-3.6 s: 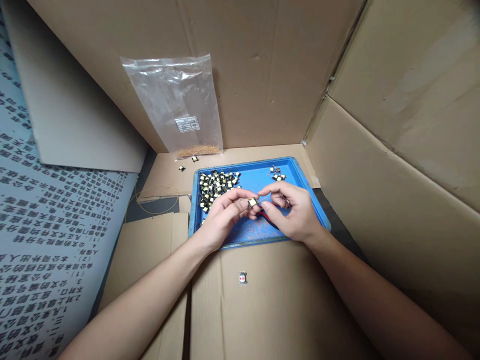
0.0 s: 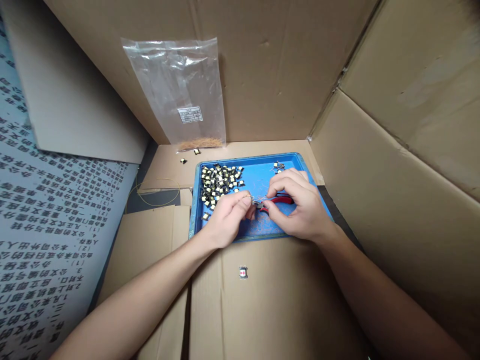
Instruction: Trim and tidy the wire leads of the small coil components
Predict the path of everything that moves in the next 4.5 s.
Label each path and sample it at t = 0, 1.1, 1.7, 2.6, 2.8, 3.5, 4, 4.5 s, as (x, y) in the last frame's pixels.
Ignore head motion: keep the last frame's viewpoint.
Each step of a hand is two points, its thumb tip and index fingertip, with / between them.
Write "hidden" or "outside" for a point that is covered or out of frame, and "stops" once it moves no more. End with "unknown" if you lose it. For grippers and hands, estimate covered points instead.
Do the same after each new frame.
small black and yellow coil with wire leads: (251, 201) (257, 212) (253, 204) (256, 203) (256, 203) (253, 201) (255, 202) (257, 203)
left hand: (253, 196)/(249, 219) (261, 210)/(249, 226) (254, 200)/(249, 219) (258, 198)/(249, 218) (259, 200)/(250, 219) (254, 197)/(250, 218) (259, 199)/(247, 218) (258, 199)/(248, 219)
right hand: (270, 200)/(272, 201) (268, 211)/(271, 213) (266, 204)/(274, 203) (267, 208)/(269, 210) (266, 201)/(272, 204) (263, 206)/(270, 208) (262, 201)/(266, 208) (263, 199)/(267, 204)

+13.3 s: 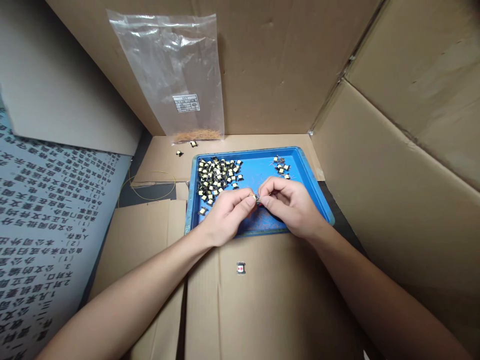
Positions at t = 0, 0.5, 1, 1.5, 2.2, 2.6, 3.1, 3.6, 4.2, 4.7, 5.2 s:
right hand: (259, 199)/(264, 205) (261, 200)/(266, 205) (262, 200)/(269, 206) (259, 199)/(264, 205) (254, 198)/(263, 205) (255, 197)/(262, 206) (259, 201)/(262, 206) (257, 202)/(265, 206) (265, 203)/(268, 208) stops

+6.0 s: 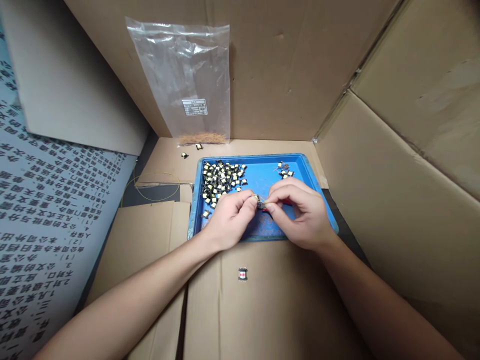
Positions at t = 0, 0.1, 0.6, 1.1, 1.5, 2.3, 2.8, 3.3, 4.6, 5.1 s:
left hand: (259, 197)/(245, 216) (260, 197)/(245, 217) (261, 198)/(246, 218) (261, 200)/(245, 219) (262, 203)/(246, 220) (257, 196)/(245, 213) (264, 203)/(253, 221) (266, 205)/(251, 223) (267, 205)/(254, 224) (263, 200)/(250, 217)
right hand: (268, 205)/(270, 210) (269, 204)/(271, 209) (268, 205)/(263, 201) (262, 200)/(265, 208) (269, 202)/(268, 209) (268, 203)/(270, 212) (265, 207)/(265, 203) (266, 208)/(266, 204) (267, 207)/(267, 205) (270, 200)/(268, 197)

